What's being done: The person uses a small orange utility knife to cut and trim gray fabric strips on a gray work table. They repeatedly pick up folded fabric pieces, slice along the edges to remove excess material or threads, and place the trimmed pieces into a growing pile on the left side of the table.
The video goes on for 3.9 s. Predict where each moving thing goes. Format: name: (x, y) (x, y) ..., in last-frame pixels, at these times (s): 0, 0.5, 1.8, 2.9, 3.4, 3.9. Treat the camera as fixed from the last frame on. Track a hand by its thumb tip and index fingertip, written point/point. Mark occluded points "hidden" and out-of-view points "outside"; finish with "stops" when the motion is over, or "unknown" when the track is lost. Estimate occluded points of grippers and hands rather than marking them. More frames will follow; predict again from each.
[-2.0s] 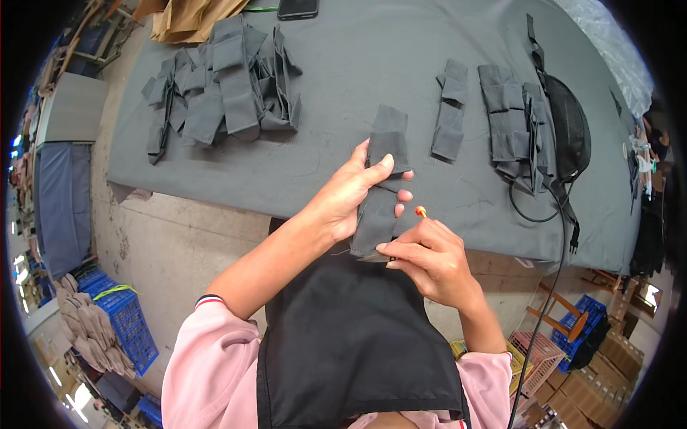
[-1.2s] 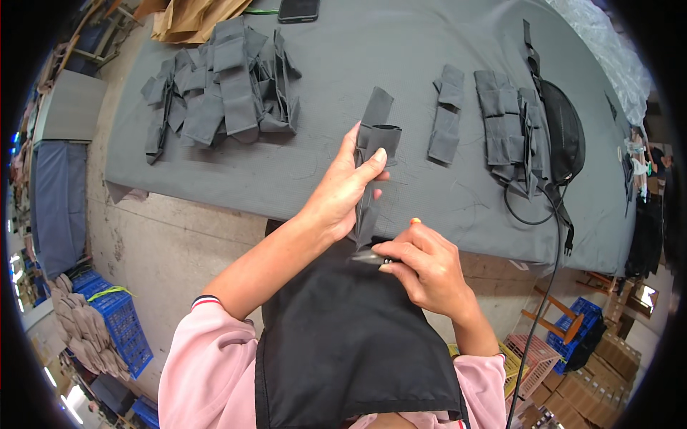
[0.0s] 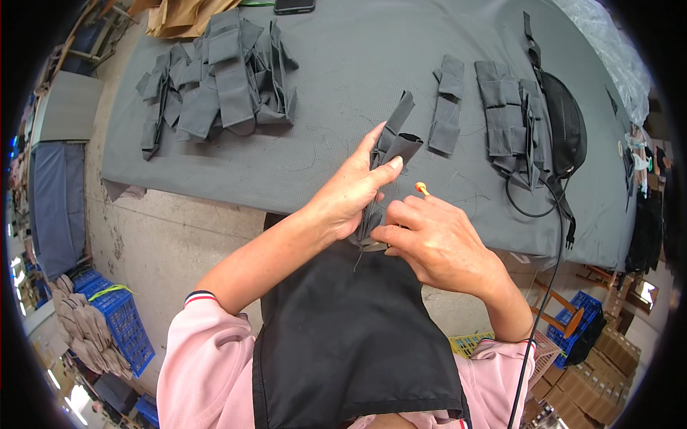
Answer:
thread snips with orange cord: (386, 247) (390, 251) (409, 228) (405, 235) (398, 238) (392, 241)
gray looped fabric strip: (383, 172) (388, 173) (375, 153) (377, 159) (383, 170) (381, 163)
left hand: (403, 161)/(388, 132) (405, 159)/(397, 142) (381, 127)/(379, 124) (387, 137)/(382, 131) (389, 143)/(392, 145) (386, 148)/(385, 142)
right hand: (402, 250)/(388, 241) (403, 259)/(393, 241) (404, 237)/(414, 215) (406, 244)/(413, 224) (405, 244)/(406, 227) (391, 250)/(400, 236)

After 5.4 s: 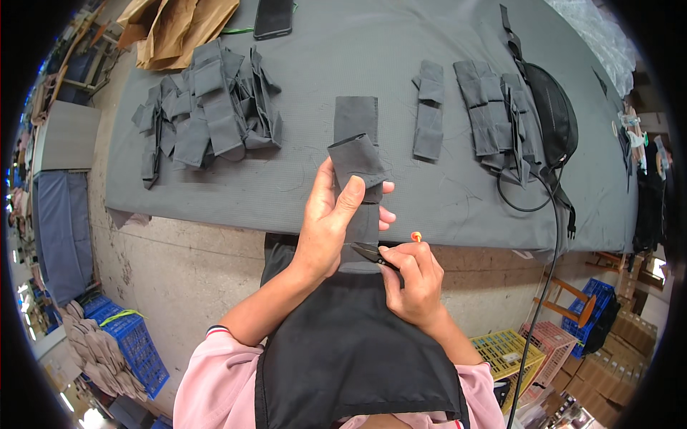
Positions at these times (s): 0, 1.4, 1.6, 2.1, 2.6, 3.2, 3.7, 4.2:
thread snips with orange cord: (378, 257) (362, 298) (364, 290) (381, 259) (386, 256) (385, 252) (409, 242) (423, 212)
left hand: (359, 174)/(359, 158) (352, 170)/(336, 157) (364, 193)/(334, 152) (367, 201)/(359, 164) (360, 195)/(354, 156) (355, 195)/(348, 161) (350, 195)/(342, 157) (352, 198)/(328, 155)
right hand: (383, 264)/(385, 250) (356, 282)/(349, 270) (359, 272)/(350, 261) (381, 248)/(376, 243) (385, 261)/(390, 242) (370, 258)/(380, 234) (404, 251)/(409, 230) (397, 214)/(401, 219)

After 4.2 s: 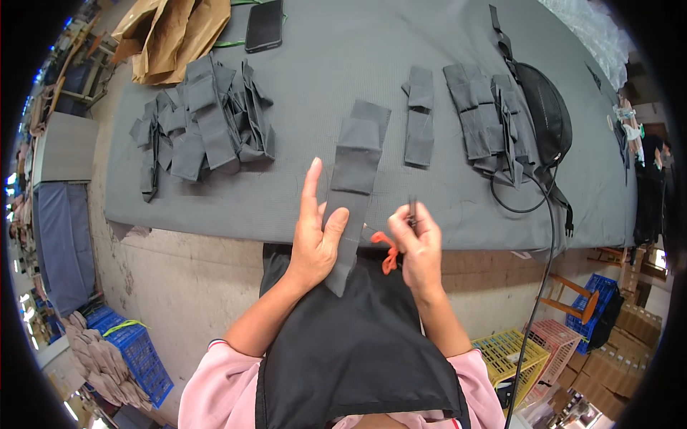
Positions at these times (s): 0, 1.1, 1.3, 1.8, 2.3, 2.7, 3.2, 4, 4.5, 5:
thread snips with orange cord: (413, 219) (395, 235) (422, 192) (411, 224) (402, 237) (400, 238) (404, 238) (402, 246) (405, 244) (391, 245)
gray looped fabric strip: (353, 193) (360, 233) (367, 242) (344, 243) (341, 248) (344, 250) (347, 254) stops
left hand: (342, 208)/(318, 167) (368, 231)/(364, 218) (371, 255)/(367, 239) (355, 238)/(352, 222) (355, 232)/(352, 212) (359, 235)/(353, 211) (362, 242)/(352, 225) (365, 251)/(349, 240) (365, 251)/(344, 240) (368, 263)/(342, 251)
right hand: (388, 221)/(392, 226) (383, 224)/(385, 220) (401, 189)/(405, 191) (395, 226)/(404, 207) (393, 243)/(403, 223) (392, 244)/(403, 225) (395, 243)/(404, 228) (399, 249)/(402, 235) (399, 248)/(405, 235) (386, 249)/(390, 234)

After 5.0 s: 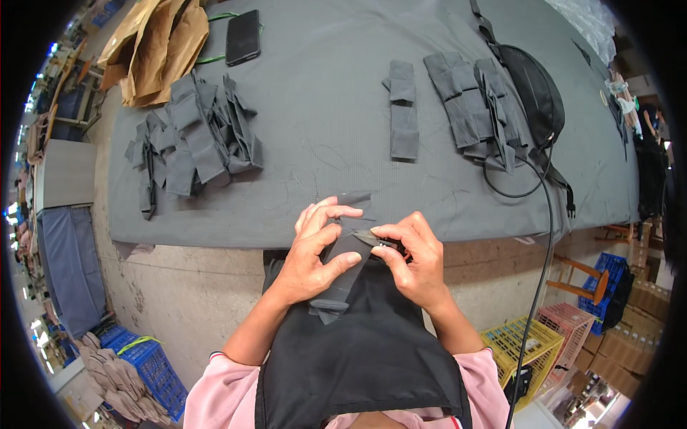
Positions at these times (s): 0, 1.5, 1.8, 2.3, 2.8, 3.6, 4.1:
thread snips with orange cord: (381, 242) (420, 245) (376, 297) (369, 280) (396, 213) (402, 237) (398, 237)
gray looped fabric strip: (343, 255) (346, 250) (342, 241) (354, 223) (351, 222) (350, 229) (349, 229)
left hand: (360, 262)/(334, 251) (351, 230)/(336, 241) (332, 186)/(346, 201) (335, 173)/(345, 183) (358, 232)/(343, 226) (349, 221)/(350, 213) (346, 222)/(333, 231)
right hand: (376, 247)/(379, 231) (397, 240)/(393, 231) (370, 287)/(348, 261) (366, 263)/(355, 247) (368, 222)/(371, 209) (390, 239)/(396, 223) (385, 241)/(393, 221)

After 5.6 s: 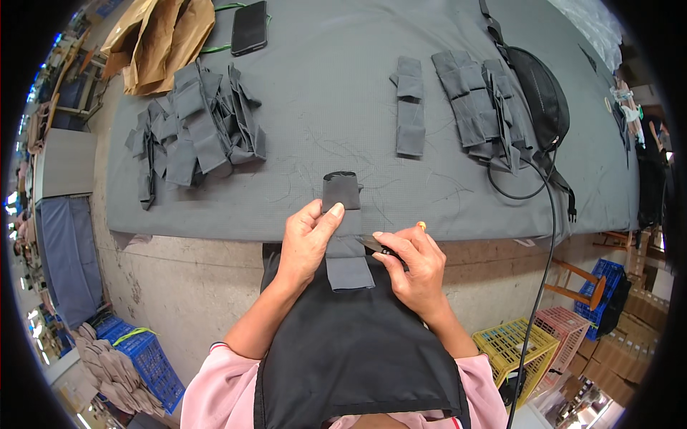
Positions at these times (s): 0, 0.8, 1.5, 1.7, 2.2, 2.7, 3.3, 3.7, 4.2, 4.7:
thread snips with orange cord: (382, 249) (370, 260) (437, 246) (463, 239) (375, 252) (372, 257) (372, 259) (379, 260) (397, 275) (428, 252)
gray looped fabric strip: (345, 231) (350, 239) (367, 232) (352, 244) (357, 241) (357, 243) (358, 245) (361, 246) (361, 247) (354, 230)
left hand: (340, 206)/(314, 228) (346, 213)/(328, 233) (364, 209)/(358, 214) (349, 221)/(344, 229) (351, 210)/(351, 217) (352, 214)/(351, 219) (354, 218)/(340, 239) (358, 217)/(337, 241) (355, 217)/(344, 236) (339, 206)/(345, 207)
right hand: (380, 252)/(380, 235) (377, 263)/(370, 252) (397, 267)/(399, 244) (447, 260)/(463, 231) (378, 258)/(379, 246) (375, 262)/(376, 249) (376, 264)/(373, 252) (382, 266)/(379, 252) (373, 280)/(382, 255) (403, 249)/(392, 246)

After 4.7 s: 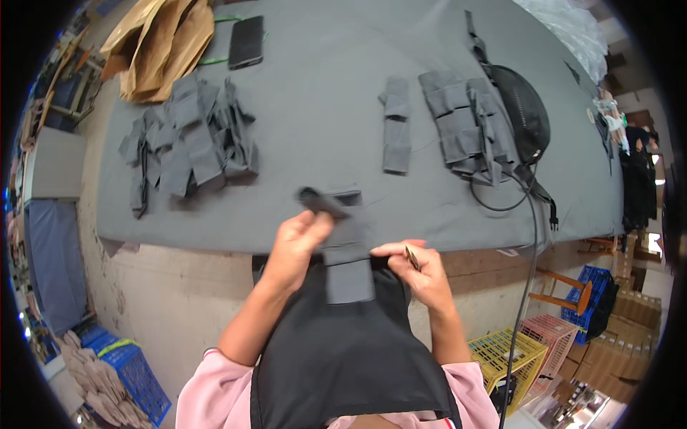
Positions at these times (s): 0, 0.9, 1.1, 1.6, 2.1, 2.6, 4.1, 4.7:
thread snips with orange cord: (413, 261) (389, 162) (374, 216) (388, 193) (382, 204) (381, 204) (366, 240) (362, 244)
gray looped fabric strip: (343, 241) (151, 133) stops
gray looped fabric strip: (396, 124) (373, 132) (359, 171) (353, 200) (350, 219) (342, 231) (330, 259) (325, 265)
left hand: (329, 217)/(335, 219) (334, 174)/(313, 134) (372, 191)/(342, 152) (365, 217)/(363, 173) (354, 221)/(346, 182) (333, 217)/(336, 219) (328, 205)/(338, 231) (333, 211)/(338, 239)
right hand: (390, 259)/(379, 257) (367, 175)/(382, 156) (344, 216)/(357, 194) (363, 194)/(368, 175) (357, 213)/(367, 187) (366, 222)/(356, 210) (370, 245)/(367, 230) (365, 251)/(360, 237)

